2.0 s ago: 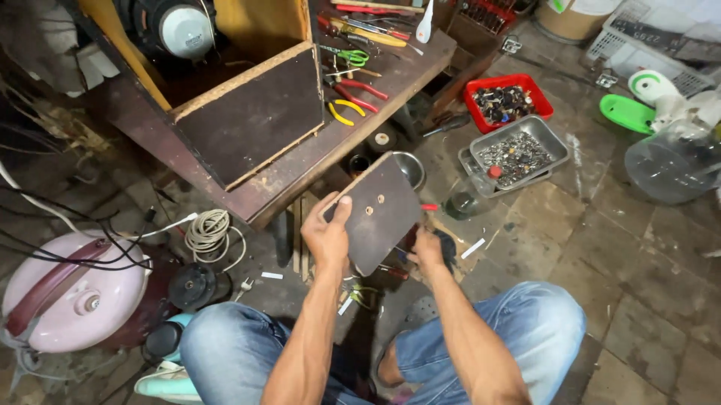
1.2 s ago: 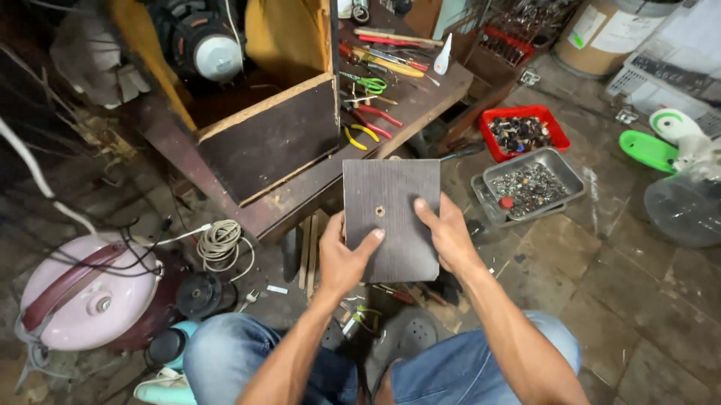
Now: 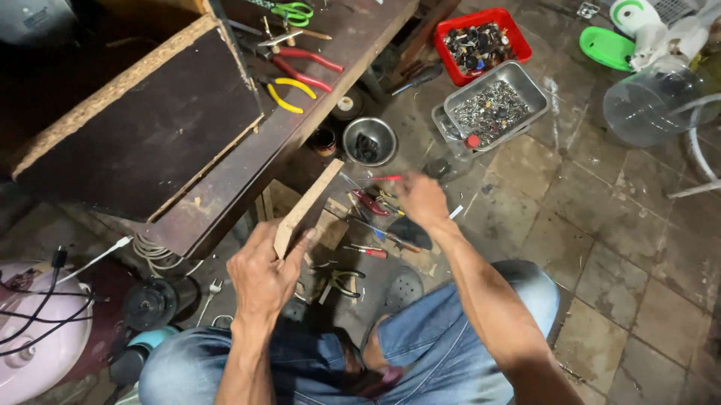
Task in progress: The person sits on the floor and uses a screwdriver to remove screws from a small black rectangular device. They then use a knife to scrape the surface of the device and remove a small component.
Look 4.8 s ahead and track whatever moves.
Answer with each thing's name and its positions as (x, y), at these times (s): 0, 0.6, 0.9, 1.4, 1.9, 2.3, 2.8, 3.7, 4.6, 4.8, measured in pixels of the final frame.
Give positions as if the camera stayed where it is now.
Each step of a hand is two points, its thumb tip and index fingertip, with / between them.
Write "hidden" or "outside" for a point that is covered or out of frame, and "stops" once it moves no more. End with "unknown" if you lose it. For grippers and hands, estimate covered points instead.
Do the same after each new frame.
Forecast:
dark rectangular wooden board with two holes: (310, 208) (312, 213) (325, 221) (362, 217) (298, 242) (314, 237) (333, 206) (332, 222) (319, 231) (318, 227)
knife with red handle: (363, 197) (363, 197) (363, 197) (363, 197) (363, 197) (363, 197) (363, 197) (363, 197) (363, 197) (352, 184)
left hand: (313, 232)/(293, 241) (306, 231)/(298, 246) (313, 210)/(313, 233) (306, 193)/(317, 212) (310, 228)/(328, 236) (343, 249)/(341, 249) (361, 248)/(350, 248) (331, 231)/(331, 228) (318, 227)/(322, 238) (317, 221)/(323, 231)
right hand: (391, 188)/(398, 186) (396, 233)/(407, 231) (395, 205)/(396, 204) (382, 211)/(381, 211) (328, 249)/(325, 228) (364, 200)/(357, 203) (377, 187)/(365, 203) (391, 231)/(395, 227) (365, 205)/(367, 198) (363, 203)/(367, 196)

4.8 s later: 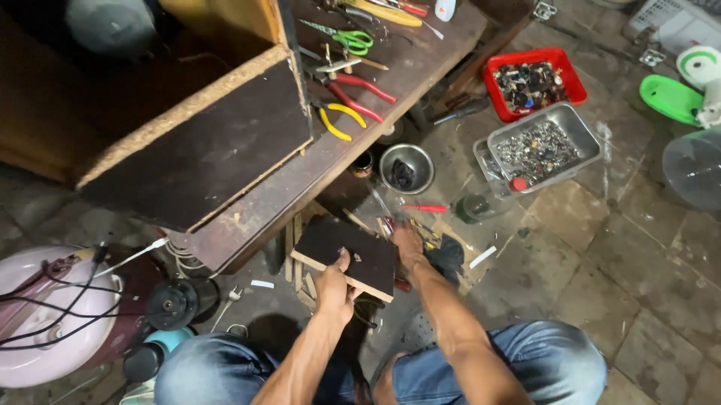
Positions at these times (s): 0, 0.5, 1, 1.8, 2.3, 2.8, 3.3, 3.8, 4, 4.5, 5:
dark rectangular wooden board with two holes: (347, 255) (354, 249) (344, 243) (339, 249) (342, 250) (359, 260) (375, 271) (377, 235) (383, 238) (372, 246) (350, 242)
knife with red handle: (386, 216) (461, 232) (377, 312) (370, 302) (380, 305) (390, 302) (411, 291) (445, 268) (451, 250) (432, 251) (377, 295)
left hand: (346, 250)/(351, 260) (309, 237)/(341, 255) (307, 252)/(330, 264) (316, 248)/(336, 269) (311, 244)/(328, 274) (311, 238)/(313, 278) (332, 234)/(352, 259) (352, 239)/(360, 226) (338, 259)/(368, 242) (347, 252)/(349, 244) (324, 265)/(340, 277)
right hand: (392, 232)/(396, 226) (464, 242)/(464, 237) (398, 351)/(397, 320) (385, 337)/(386, 306) (397, 341)/(395, 309) (414, 335)/(406, 305) (435, 322)/(427, 293) (427, 293)/(439, 277) (425, 273)/(439, 261) (435, 275)/(444, 256) (395, 331)/(395, 305)

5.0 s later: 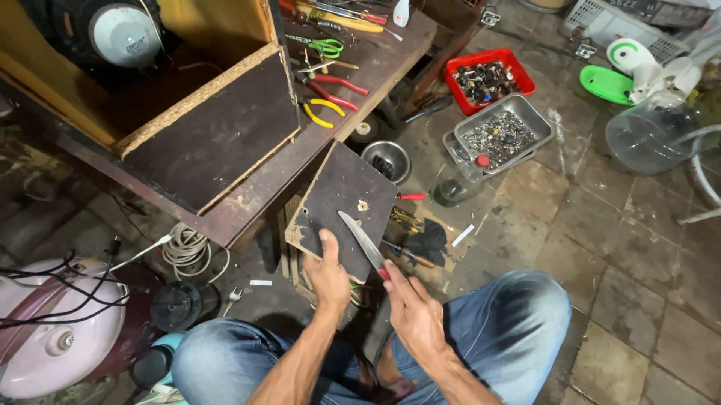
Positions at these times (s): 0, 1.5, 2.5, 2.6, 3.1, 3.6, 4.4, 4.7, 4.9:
dark rectangular wooden board with two holes: (344, 210) (345, 199) (342, 207) (348, 206) (363, 213) (360, 211) (350, 211) (349, 206) (344, 204)
knife with red handle: (372, 253) (408, 250) (398, 248) (401, 257) (408, 252) (418, 262) (408, 248) (417, 243) (428, 218)
left hand: (324, 230)/(339, 243) (342, 239)/(341, 252) (342, 228)/(337, 251) (347, 226)/(336, 250) (365, 242)/(348, 258) (344, 239)/(339, 256) (343, 231)/(340, 248) (331, 229)/(337, 236) (321, 225)/(330, 237)
right hand: (391, 285)/(389, 263) (429, 276)/(422, 254) (411, 260)/(410, 258) (412, 258)/(411, 264) (422, 265)/(424, 268) (431, 261)/(427, 277) (420, 247)/(422, 261) (431, 243)/(433, 257) (445, 236)/(441, 231)

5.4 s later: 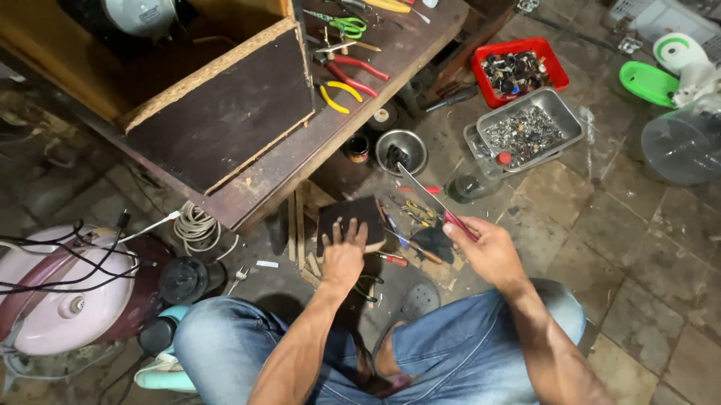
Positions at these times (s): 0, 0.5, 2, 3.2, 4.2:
dark rectangular wooden board with two holes: (350, 225) (342, 234) (401, 218) (354, 225) (369, 226)
knife with red handle: (439, 206) (436, 209) hidden (430, 248) (430, 248)
left hand: (360, 251)/(363, 226) (357, 251)/(355, 233) (375, 218)/(337, 198) (321, 213)/(336, 225) (334, 211)/(343, 213)
right hand: (447, 228)/(448, 220) (445, 227)/(447, 222) (431, 184)/(431, 175) (409, 221)/(415, 220) (405, 219)/(412, 211)

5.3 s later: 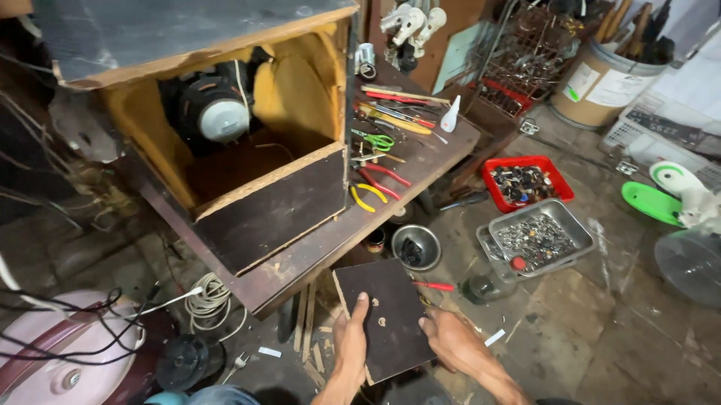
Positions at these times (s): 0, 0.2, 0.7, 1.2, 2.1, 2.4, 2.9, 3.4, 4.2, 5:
dark rectangular wooden board with two holes: (385, 318) (390, 318) (405, 321) (394, 304) (374, 303) (373, 305) (370, 310) (372, 313) (369, 314) (378, 319)
knife with red handle: (447, 353) (447, 353) (447, 353) (447, 353) (428, 338) (432, 318) (403, 370) (387, 360) (395, 362) (386, 350)
left hand: (363, 294)/(372, 299) (358, 290)/(374, 295) (381, 303)/(392, 309) (382, 302)/(387, 308) (328, 294)/(357, 305) (333, 292)/(359, 300) (329, 301)/(348, 306) (330, 302)/(358, 323) (332, 303)/(350, 332) (342, 307)/(357, 339)
right hand: (422, 320)/(423, 318) (430, 318)/(431, 311) (445, 324)/(449, 344) (457, 293)/(458, 292) (437, 351)/(445, 338) (443, 337)/(449, 342) outside/(423, 376) (404, 396)/(403, 366) (408, 398)/(410, 367) (395, 387)/(397, 357)

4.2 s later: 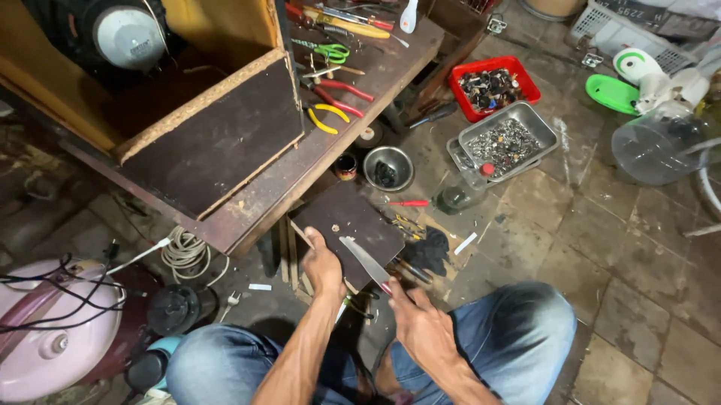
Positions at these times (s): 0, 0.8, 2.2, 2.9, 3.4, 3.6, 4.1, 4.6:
dark rectangular wooden board with two holes: (347, 234) (357, 237) (352, 238) (352, 231) (357, 229) (362, 228) (358, 232) (341, 233)
knife with red handle: (376, 272) (367, 263) (373, 271) (405, 241) (401, 252) (400, 254) (403, 253) (392, 253)
left hand: (308, 230)/(331, 254) (319, 233)/(339, 259) (312, 229)/(329, 260) (325, 228)/(337, 241) (349, 228)/(344, 243) (361, 234)/(347, 248) (360, 230)/(346, 250) (351, 227)/(340, 249)
right hand: (392, 301)/(391, 275) (380, 294)/(378, 268) (390, 302)/(387, 275) (418, 268)/(417, 249) (424, 275)/(414, 261) (425, 266)/(414, 257) (423, 272)/(418, 259) (410, 266)/(407, 261)

